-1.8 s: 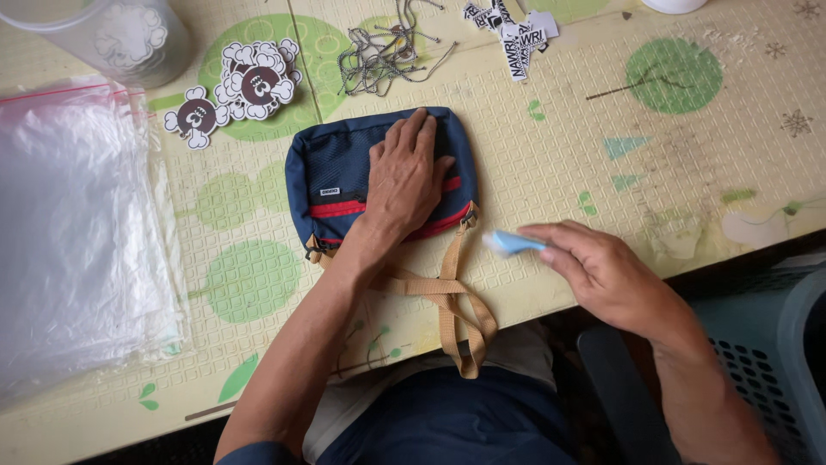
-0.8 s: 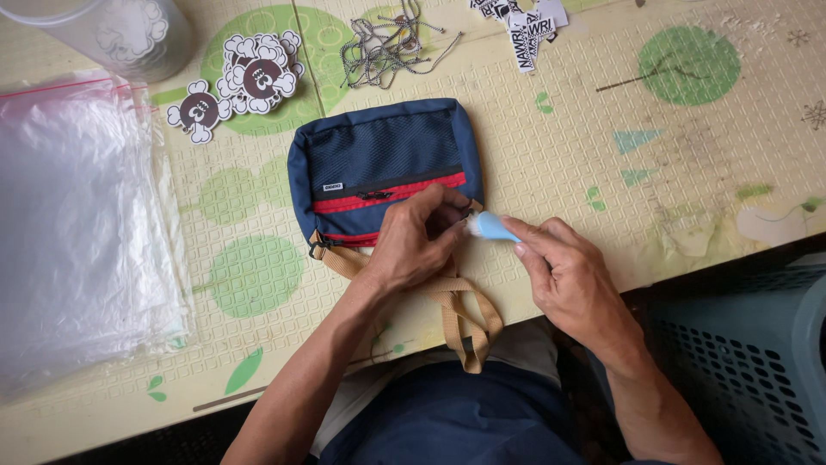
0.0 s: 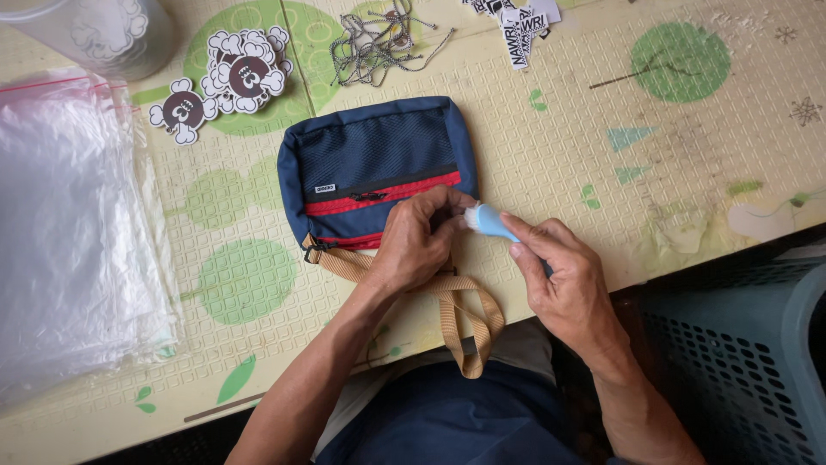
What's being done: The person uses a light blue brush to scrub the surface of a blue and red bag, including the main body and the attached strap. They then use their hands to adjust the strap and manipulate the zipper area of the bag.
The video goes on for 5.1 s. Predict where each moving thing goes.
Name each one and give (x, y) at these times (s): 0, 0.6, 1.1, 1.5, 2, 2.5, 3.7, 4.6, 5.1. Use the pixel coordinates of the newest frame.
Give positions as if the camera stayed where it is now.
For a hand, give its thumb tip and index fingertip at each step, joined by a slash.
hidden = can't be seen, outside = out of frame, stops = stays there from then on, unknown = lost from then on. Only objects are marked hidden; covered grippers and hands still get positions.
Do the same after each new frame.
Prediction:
light blue brush: (505, 230) (500, 219) (498, 231) (501, 242) (503, 228) (512, 234) (508, 211) (510, 219) (482, 232)
left hand: (465, 223)/(475, 206) (468, 219)/(471, 206) (463, 221)/(469, 199) (462, 222)/(464, 203) (459, 220)/(459, 206) (463, 218)/(468, 215) (467, 225)/(467, 193) (457, 222)/(456, 202) (452, 225)/(466, 202)
right hand: (515, 244)/(498, 217) (511, 234)/(496, 207) (510, 248)/(490, 227) (513, 256)/(493, 232) (516, 247)/(499, 220) (510, 246)/(509, 219) (508, 213)/(495, 188) (514, 231)/(506, 205) (483, 243)/(473, 216)

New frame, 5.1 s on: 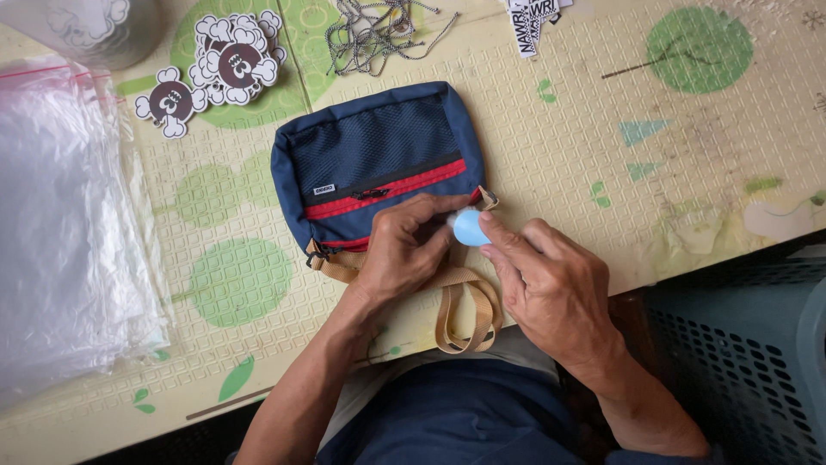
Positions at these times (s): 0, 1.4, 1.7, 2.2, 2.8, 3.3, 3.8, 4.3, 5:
light blue brush: (488, 235) (485, 210) (494, 229) (544, 216) (510, 175) (506, 189) (509, 203) (515, 207) (542, 207)
left hand: (455, 226)/(470, 202) (468, 245)/(440, 182) (468, 241)/(452, 187) (472, 229)/(470, 218) (480, 205)/(464, 198) (459, 203)/(450, 170) (472, 199)/(459, 177) (460, 197)/(463, 177) (458, 197)/(464, 181)
right hand: (488, 247)/(478, 218) (450, 236)/(493, 223) (493, 239)/(502, 221) (531, 226)/(545, 228) (492, 197)/(500, 192) (486, 203)/(478, 199) (525, 216)/(502, 201) (522, 216)/(506, 205) (534, 211)/(534, 185)

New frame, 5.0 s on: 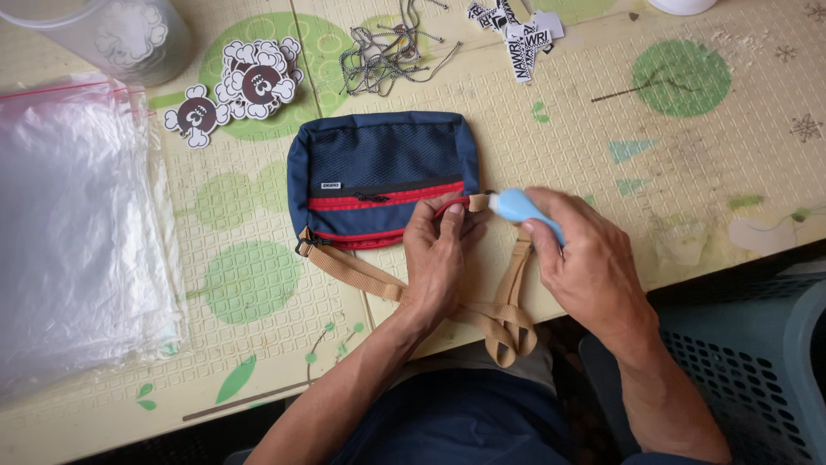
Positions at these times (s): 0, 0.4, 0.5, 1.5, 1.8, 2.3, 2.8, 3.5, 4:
blue and red bag with tan strap: (383, 180) (382, 178) (381, 177) (373, 169) (368, 166) (373, 167) (374, 164) (371, 160) (365, 163)
light blue brush: (532, 213) (511, 195) (511, 192) (497, 217) (515, 226) (513, 252) (534, 312) (523, 248) (527, 307)
left hand: (456, 205)/(461, 191) (461, 206)/(447, 178) (476, 219)/(432, 170) (483, 218)/(463, 185) (473, 221)/(461, 185) (483, 216)/(481, 193) (489, 219)/(484, 188) (491, 219)/(480, 168) (489, 226)/(481, 180)
right hand: (524, 217)/(525, 193) (500, 208)/(508, 223) (492, 202)/(508, 223) (500, 224)/(491, 214) (519, 234)/(507, 218) (517, 258)/(499, 250) (537, 322)/(526, 304) (527, 259)/(517, 238) (522, 303)/(502, 294)

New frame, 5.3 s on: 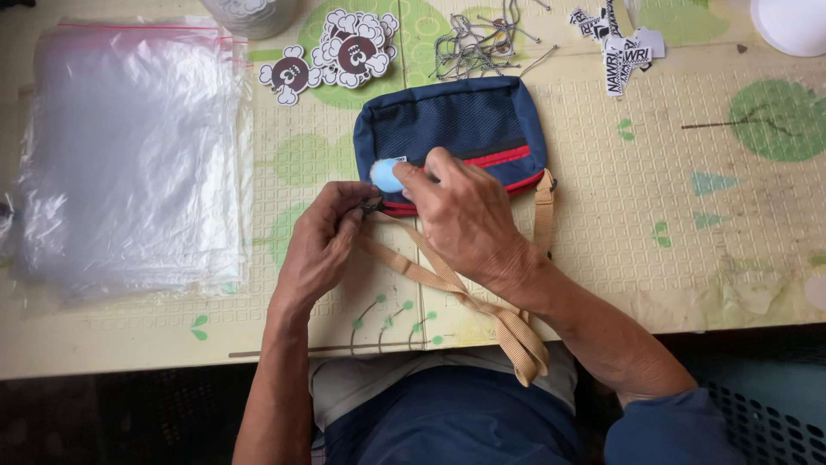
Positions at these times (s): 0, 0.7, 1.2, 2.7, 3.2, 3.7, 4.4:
light blue brush: (404, 181) (373, 203) (376, 205) (385, 228) (398, 207) (404, 202) (382, 219)
left hand: (355, 211)/(374, 188) (359, 221)/(356, 209) (370, 216)/(363, 201) (354, 199)/(358, 189) (352, 206)/(363, 197) stops
right hand: (409, 189)/(396, 171) (379, 234)/(380, 206) (385, 221)/(387, 202) (389, 227)/(393, 235) (400, 216)/(397, 210) (404, 208)/(398, 192) (382, 223)/(380, 221)

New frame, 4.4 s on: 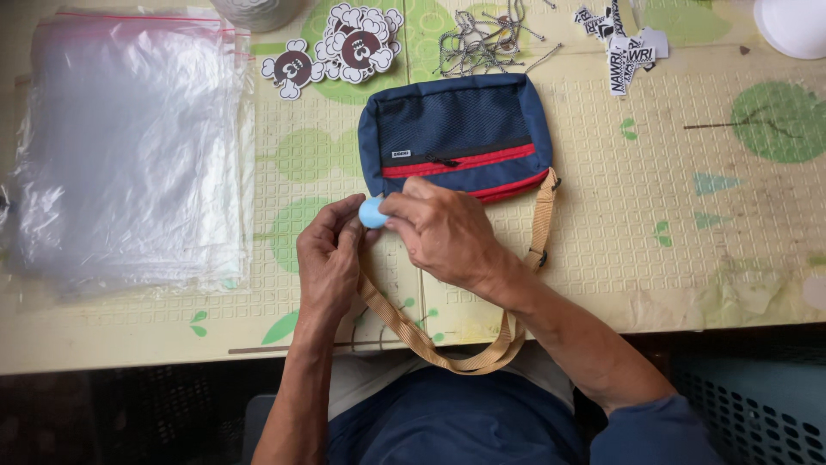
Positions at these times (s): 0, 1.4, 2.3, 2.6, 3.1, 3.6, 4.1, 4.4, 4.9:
light blue brush: (386, 216) (437, 204) (403, 197) (408, 188) (427, 204) (434, 208) (438, 185) (412, 197) (421, 191)
left hand: (356, 220)/(362, 194) (359, 212)/(379, 217) (404, 221)/(386, 234) stops
right hand: (386, 219)/(383, 217) (436, 207)/(435, 204) (422, 188)/(411, 194) (424, 175)/(424, 190) (430, 204)/(432, 209) (436, 211)/(426, 207) (441, 186)/(426, 176) (412, 194)/(411, 199) (422, 190)/(413, 188)

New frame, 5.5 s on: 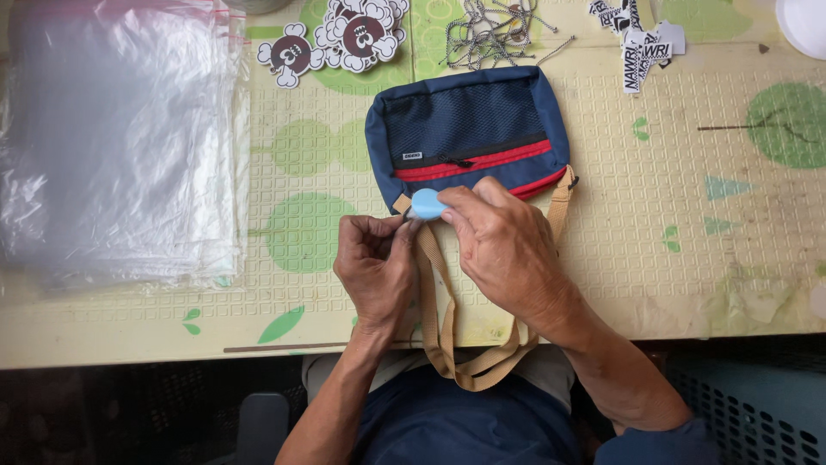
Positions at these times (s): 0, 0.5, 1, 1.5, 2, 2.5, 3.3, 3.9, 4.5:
light blue brush: (443, 209) (443, 221) (429, 212) (449, 196) (440, 215) (436, 219) (460, 215) (469, 231) (428, 230)
left hand: (412, 218)/(390, 230) (410, 223)/(390, 233) (409, 224)/(391, 241) (408, 223)/(389, 211) (410, 225)/(396, 199) (410, 225)/(394, 198) (398, 231)/(401, 195) (405, 203)/(405, 207) (398, 201)/(403, 215)
right hand: (448, 211)/(438, 205) (442, 222)/(437, 210) (431, 210)/(424, 207) (452, 204)/(446, 193) (444, 219)/(435, 212) (441, 223)/(431, 214) (461, 221)/(455, 207) (469, 233)/(456, 220) (432, 237)/(422, 230)

